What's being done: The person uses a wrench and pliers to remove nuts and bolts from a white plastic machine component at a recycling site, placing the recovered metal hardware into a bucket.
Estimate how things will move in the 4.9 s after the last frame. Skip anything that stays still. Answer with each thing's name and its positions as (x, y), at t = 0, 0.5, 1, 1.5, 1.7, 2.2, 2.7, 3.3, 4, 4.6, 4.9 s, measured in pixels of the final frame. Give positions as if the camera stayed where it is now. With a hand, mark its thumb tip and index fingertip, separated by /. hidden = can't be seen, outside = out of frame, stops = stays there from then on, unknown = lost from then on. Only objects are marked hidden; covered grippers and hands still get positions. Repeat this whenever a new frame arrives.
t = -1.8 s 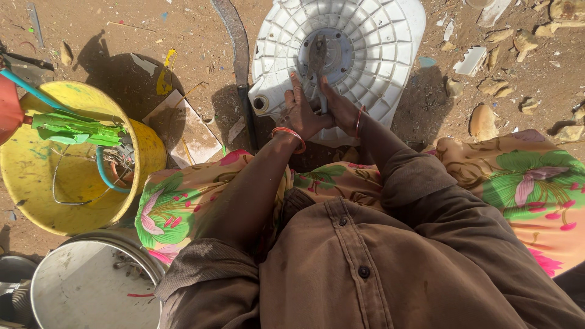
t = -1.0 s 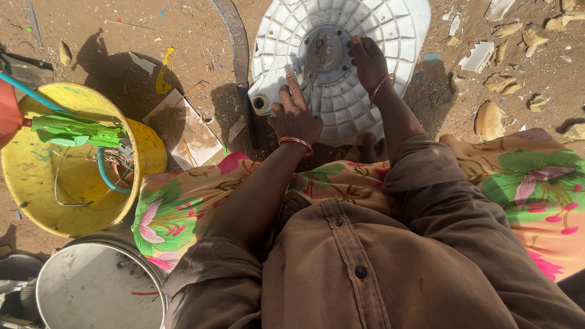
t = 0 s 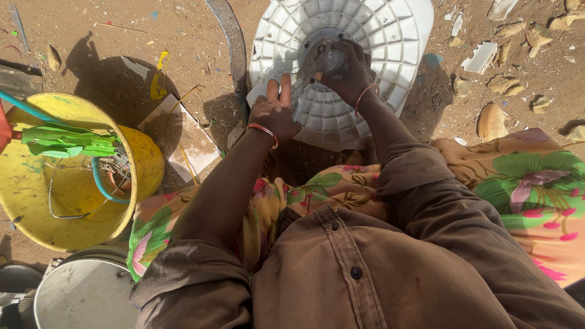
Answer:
grey metal pliers: (308, 71) (313, 72) (321, 78) (309, 75) (312, 71) (310, 69) (316, 67) (319, 67) (331, 70) (325, 71) (322, 72)
left hand: (296, 127)/(282, 74) (301, 131)/(287, 77) (338, 134)/(298, 94) (295, 124)/(281, 77) (303, 106)/(289, 86) (296, 88)/(290, 80) (308, 88)/(301, 75) (311, 96)/(313, 88) (333, 84)/(331, 98) (320, 92)/(321, 102) (317, 90)/(316, 98)
right hand: (320, 80)/(334, 46) (323, 81)/(336, 47) (330, 83)/(336, 52) (319, 82)/(332, 52) (327, 69)/(338, 64) (307, 85)/(312, 102) (320, 76)/(311, 92) (317, 95)/(337, 92) (312, 130)/(352, 84) (340, 95)/(349, 96) (332, 99)/(332, 107)

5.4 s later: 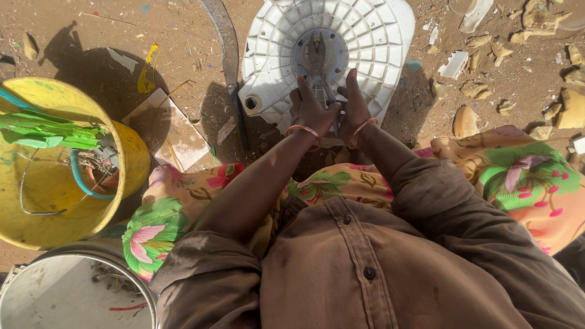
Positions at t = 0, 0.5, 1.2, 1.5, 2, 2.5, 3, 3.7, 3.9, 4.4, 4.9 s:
grey metal pliers: (316, 68) (320, 66) (325, 61) (324, 59) (318, 58) (324, 60) (318, 62) outside outside (121, 319) outside
white ribbed plastic machine tub: (325, 60) (326, 59) (335, 57) (336, 55) (338, 56) (336, 54) (321, 58) (333, 117) (331, 119) (338, 100) (338, 100)
left hand: (340, 108)/(295, 76) (343, 117)/(293, 73) (323, 127)/(292, 68) (317, 123)/(291, 62) (288, 114)/(287, 51) (341, 114)/(297, 70) (318, 87)/(312, 84) (44, 238)/(28, 234) outside (136, 299)/(138, 295) outside
right hand: (354, 73)/(335, 92) (328, 78)/(334, 34) (330, 71)/(334, 34) (328, 70)/(336, 30) (317, 66)/(336, 34) (332, 70)/(332, 33) (329, 70)/(323, 84) (307, 111)/(306, 114) (316, 118)/(317, 122) (330, 122)/(334, 124) (336, 125)/(340, 125)

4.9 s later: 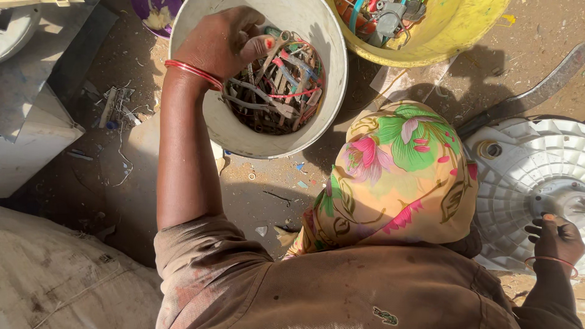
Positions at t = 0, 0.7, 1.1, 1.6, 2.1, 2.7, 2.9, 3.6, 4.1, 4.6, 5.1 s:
rusty pliers with green grips: hidden hidden hidden hidden (285, 61) outside outside outside (566, 159) (566, 161) (573, 164)
left hand: (271, 49)/(260, 22) (361, 173)/(394, 104) (289, 86)/(284, 80) (300, 74)/(291, 76) (293, 76)/(283, 71) outside outside (567, 155)/(544, 151) (536, 156)/(511, 147) (538, 155)/(516, 151) (537, 189)/(539, 144)
right hand: (546, 214)/(545, 216) (544, 213)/(540, 217) (542, 219)/(537, 220) (538, 220)/(534, 225) (548, 208)/(543, 211) outside outside outside/(563, 186) (557, 185)/(533, 183) (560, 182)/(533, 181) outside/(546, 174)

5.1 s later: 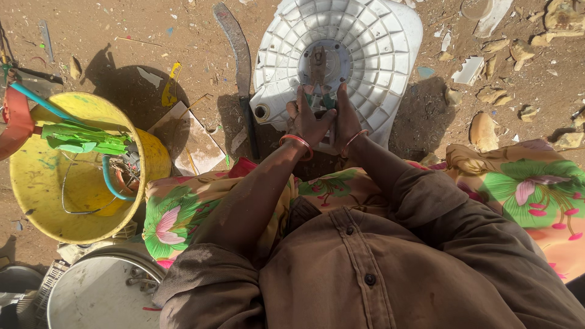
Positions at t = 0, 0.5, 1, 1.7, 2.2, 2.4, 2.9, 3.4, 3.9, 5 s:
rusty pliers with green grips: (318, 79) (320, 76) (322, 76) (327, 79) (318, 77) (314, 73) (309, 69) (326, 77) (338, 79) (331, 74)
white ribbed plastic machine tub: (332, 69) (332, 69) (340, 66) (342, 67) (343, 67) (343, 66) (340, 66) (341, 67) (346, 68) (327, 70)
left hand: (332, 109)/(299, 88) (338, 122)/(291, 78) (335, 124)/(299, 85) (351, 123)/(312, 90) (321, 129)/(296, 88) (299, 125)/(287, 74) (281, 115)/(285, 58) (333, 130)/(303, 83) (360, 127)/(321, 98) (331, 84)/(337, 98)
right hand: (345, 85)/(318, 100) (362, 67)/(340, 82) (344, 63)/(345, 60) (337, 84)/(339, 56) (331, 85)/(341, 54) (330, 84)/(342, 55) (333, 86)/(345, 55) (335, 85)/(345, 56) (353, 84)/(349, 55) (319, 127)/(357, 80)

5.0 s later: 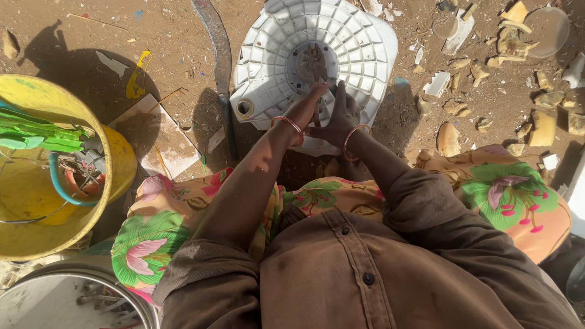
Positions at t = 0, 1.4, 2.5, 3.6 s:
rusty pliers with green grips: (319, 77) (338, 64) (329, 73) (325, 74)
left hand: (320, 86)/(322, 101) (309, 75)/(303, 62) (308, 73)/(303, 60) (334, 92)/(332, 95)
right hand: (307, 130)/(344, 84) (367, 98)/(357, 49) (331, 134)/(353, 69) (349, 100)/(346, 65)

